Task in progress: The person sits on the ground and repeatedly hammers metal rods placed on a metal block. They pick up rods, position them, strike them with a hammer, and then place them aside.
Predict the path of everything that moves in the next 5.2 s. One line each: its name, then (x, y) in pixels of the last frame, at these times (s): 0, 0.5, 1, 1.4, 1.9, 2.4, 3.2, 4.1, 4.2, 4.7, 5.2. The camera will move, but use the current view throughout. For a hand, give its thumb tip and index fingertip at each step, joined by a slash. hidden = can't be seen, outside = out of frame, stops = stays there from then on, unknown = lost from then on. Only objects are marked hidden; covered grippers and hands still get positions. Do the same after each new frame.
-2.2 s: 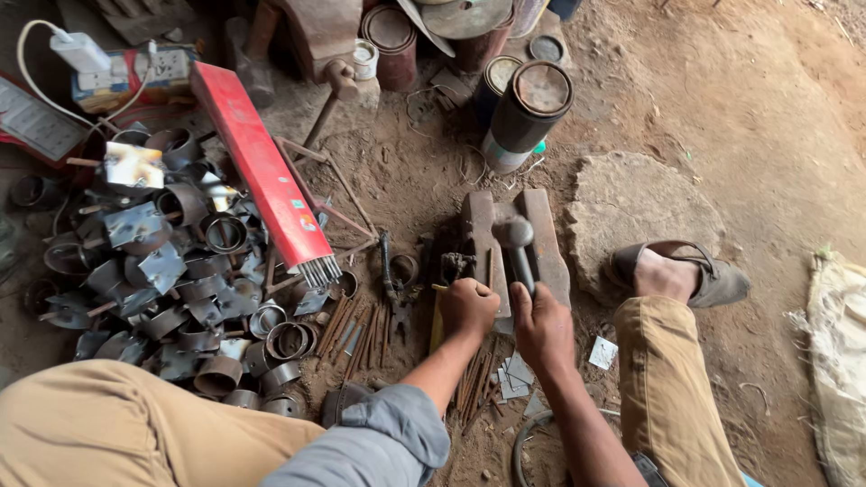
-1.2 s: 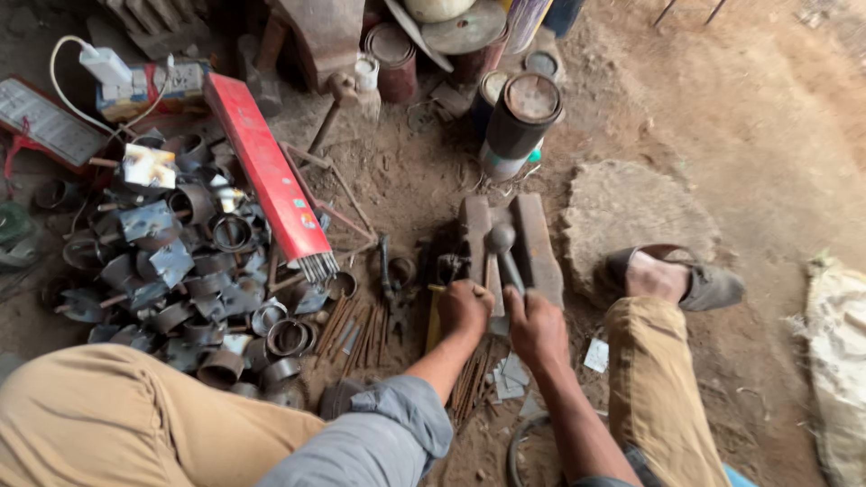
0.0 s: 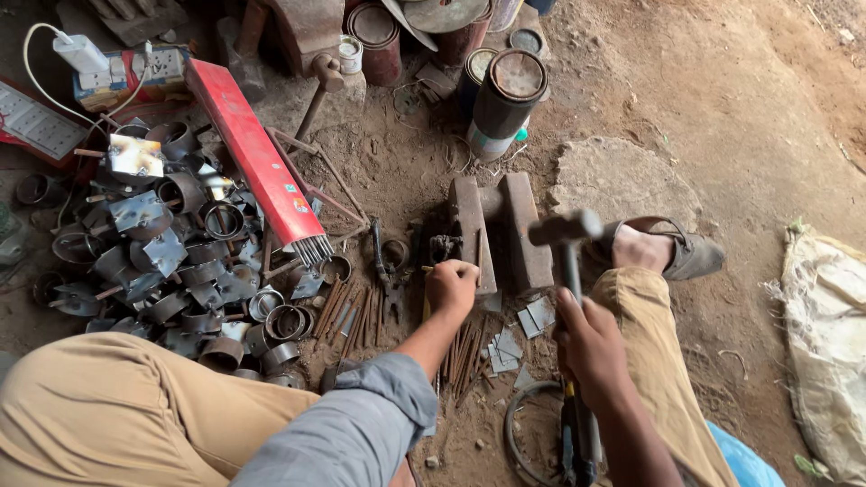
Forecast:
steel hammer: (570, 271) (530, 264) (497, 249) (575, 286) (572, 326) (558, 326) (542, 326) (533, 320) (532, 308) (507, 254) (503, 246)
short rusty metal rod: (478, 254) (478, 255) (483, 260) (482, 264) (464, 352) hidden hidden hidden hidden hidden hidden
left hand: (474, 262)/(470, 265) (483, 278)/(465, 274) (482, 279)/(477, 285) (486, 281)/(473, 288) (466, 366)/(462, 377) (379, 319)/(360, 310) (390, 304)/(377, 309) (474, 269)/(466, 267) (476, 270)/(471, 271) stops
right hand: (567, 302)/(563, 329) (530, 292)/(529, 318) (494, 263)/(508, 283) (564, 313)/(563, 338) (554, 343)/(558, 369) (541, 346)/(550, 374) (527, 351)/(534, 373) (520, 344)/(525, 367) (526, 331)/(525, 355) (503, 267)/(508, 291) (504, 267)/(519, 292)

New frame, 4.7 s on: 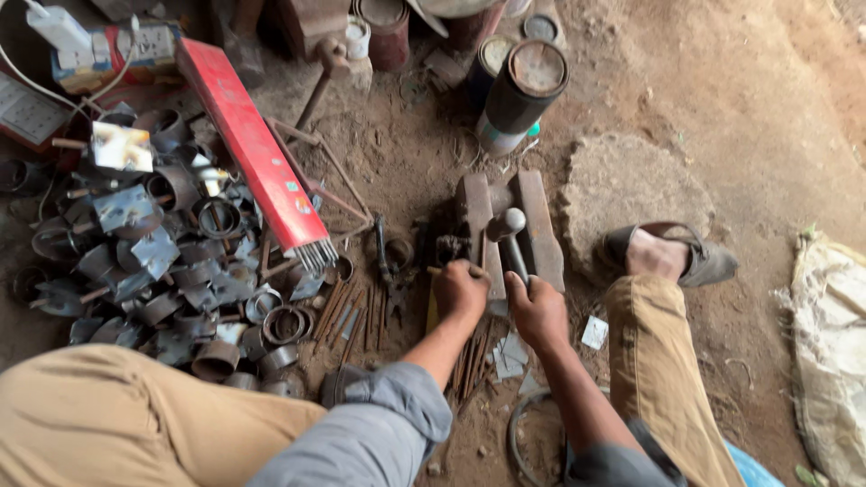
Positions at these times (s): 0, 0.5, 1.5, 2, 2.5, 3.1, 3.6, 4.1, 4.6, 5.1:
steel hammer: (516, 257) (512, 249) (530, 271) (602, 311) (579, 365) (567, 351) (573, 349) (574, 348) (570, 349) (561, 350)
short rusty metal rod: (482, 253) (482, 252) (487, 258) (488, 271) (455, 357) hidden hidden hidden hidden hidden
short rusty metal rod: hidden hidden hidden hidden hidden hidden hidden (334, 295) (340, 292) (480, 254)
left hand: (484, 268)/(481, 270) (485, 268)/(483, 272) (484, 279)/(483, 282) (483, 289)/(478, 292) (462, 359)/(462, 367) (366, 320)/(345, 310) (358, 331)/(347, 321) (348, 312)/(343, 319) (359, 319)/(355, 318) (491, 255)/(478, 258)
right hand: (511, 271)/(516, 295) (513, 270)/(527, 297) (524, 293)/(523, 314) (585, 338)/(583, 366) (570, 366)/(567, 392) (558, 361)/(557, 384) (567, 357)/(562, 380) (567, 357)/(561, 380) (562, 360)/(558, 383) (552, 364)/(553, 387)

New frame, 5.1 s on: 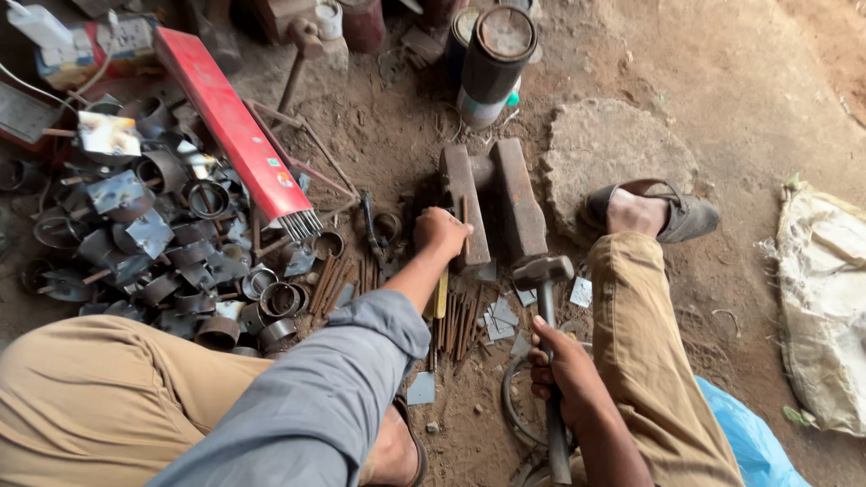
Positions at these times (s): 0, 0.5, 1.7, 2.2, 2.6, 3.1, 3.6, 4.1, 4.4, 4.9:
steel hammer: (545, 306) (553, 269) (501, 240) (514, 229) (513, 211) (589, 287) (574, 305) (562, 301) (557, 302) (550, 304)
short rusty metal rod: (465, 223) (466, 222) (475, 222) (476, 222) (475, 221) (478, 228) (460, 325) hidden hidden hidden
short rusty metal rod: hidden hidden hidden hidden hidden hidden hidden hidden (330, 276) (456, 217)
left hand: (477, 223)/(464, 227) (480, 242)/(464, 240) (484, 244)/(478, 247) (486, 245)/(479, 247) (481, 244)/(479, 247) (478, 244)/(471, 246) (469, 331)/(460, 338) (356, 297)/(339, 291) (350, 302)/(339, 296) (468, 226)/(458, 236)
right hand: (537, 320)/(540, 342) (547, 291)/(538, 318) (503, 259)/(511, 281) (512, 249)/(510, 271) (510, 229)/(509, 253) (574, 312)/(572, 338) (558, 316)/(561, 335) (544, 316)/(549, 333) (540, 318)/(547, 334) (534, 321)/(544, 341)

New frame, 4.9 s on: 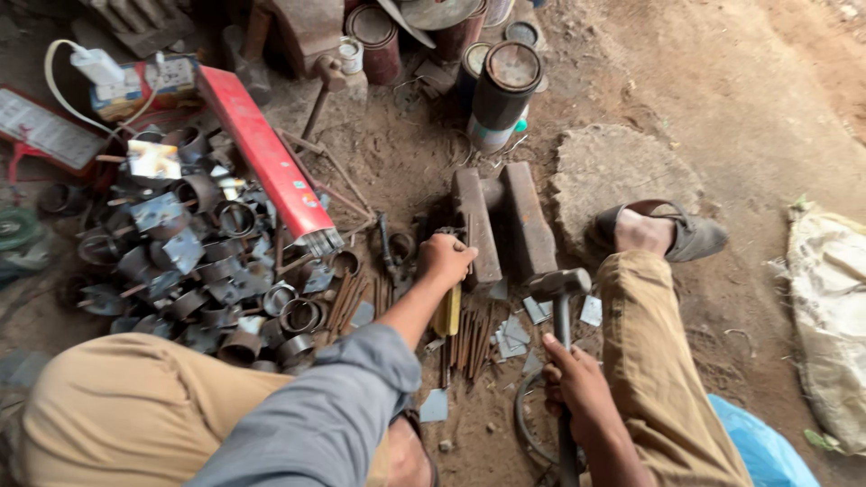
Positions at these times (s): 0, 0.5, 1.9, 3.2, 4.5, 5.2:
steel hammer: (562, 321) (562, 321) (549, 310) (518, 244) (583, 339) (585, 327)
short rusty metal rod: (468, 237) (474, 242) (481, 243) (484, 244) (478, 294) (448, 345)
left hand: (479, 246)/(470, 256) (483, 259)/(473, 259) (487, 267)/(481, 271) (485, 270)/(483, 274) (468, 312)/(471, 321) (453, 352)/(445, 346)
right hand: (546, 337)/(556, 357) (547, 339)/(557, 357) (539, 333)/(543, 358) (521, 266)/(520, 291) (563, 350)/(565, 371) (567, 342)/(572, 361)

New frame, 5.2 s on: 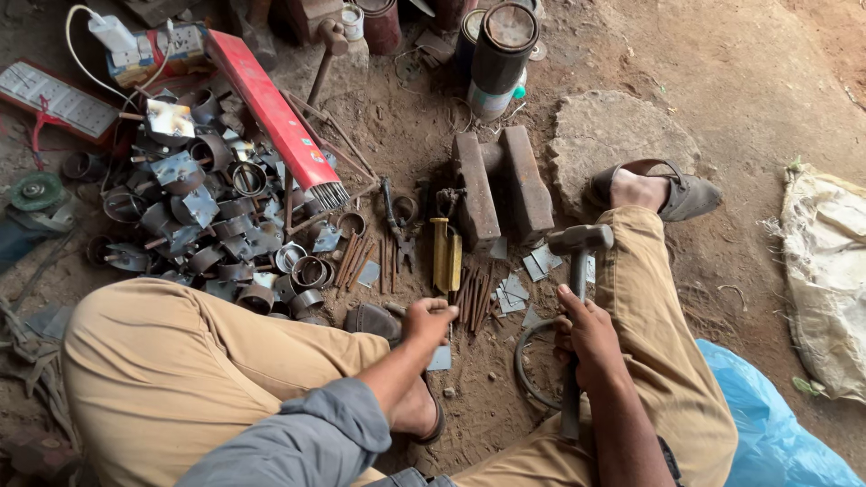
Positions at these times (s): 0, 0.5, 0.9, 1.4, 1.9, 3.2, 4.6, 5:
steel hammer: (579, 275) (570, 276) (569, 274) (565, 276) (555, 281) (533, 195) (520, 212) (518, 214)
short rusty metal rod: hidden hidden (351, 250) (352, 251) (473, 201) (480, 206) stops
left hand: (455, 309)/(448, 305) (359, 266)/(351, 262) (351, 270)/(351, 276) (356, 270)/(355, 271) (476, 215)/(470, 224) (484, 229)/(482, 232) (476, 227)/(478, 234) (483, 232)/(480, 232)
right hand: (563, 289)/(567, 308) (554, 291)/(560, 308) (554, 291)/(561, 309) (550, 294)/(556, 311) (540, 300)/(550, 317) (530, 225)/(523, 243) (519, 232)/(519, 258) (515, 232)/(516, 254)

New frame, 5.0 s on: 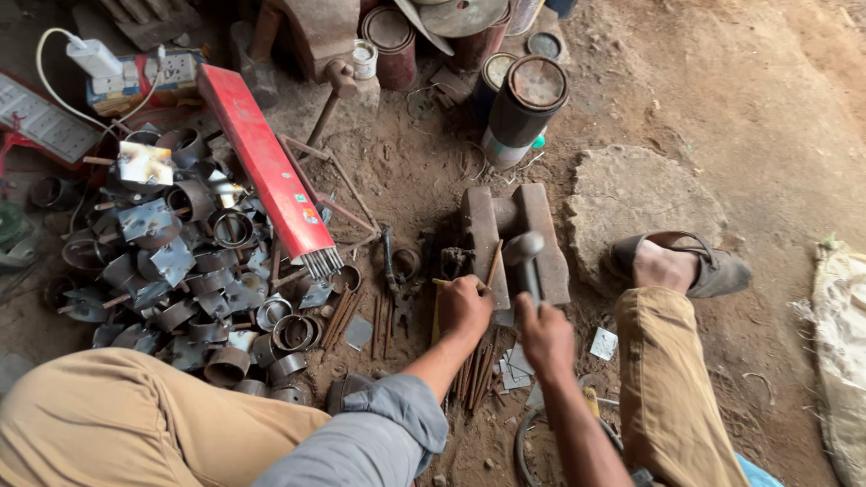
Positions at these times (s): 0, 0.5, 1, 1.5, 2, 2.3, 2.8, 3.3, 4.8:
steel hammer: (529, 277) (536, 274) (604, 382) (607, 368) (595, 362) (595, 358) (588, 359) (589, 365) (535, 281)
short rusty metal rod: (494, 265) (490, 273) (478, 372) hidden hidden hidden hidden hidden hidden
short rusty metal rod: hidden hidden hidden hidden hidden hidden (435, 300) (482, 272) (492, 268)
left hand: (489, 293)/(485, 292) (486, 295)/(480, 296) (483, 380)/(482, 388) (374, 325)/(369, 315) (338, 303)/(332, 305) (337, 309)/(333, 311) (447, 297)/(444, 295) (482, 258)/(478, 262) (487, 291)/(488, 294)
right hand: (525, 297)/(523, 320) (533, 290)/(534, 321) (581, 404)/(583, 418) (585, 383)/(589, 400) (575, 378)/(578, 395) (574, 374)/(579, 393) (565, 377)/(569, 396) (569, 383)/(575, 402) (528, 307)/(523, 331)

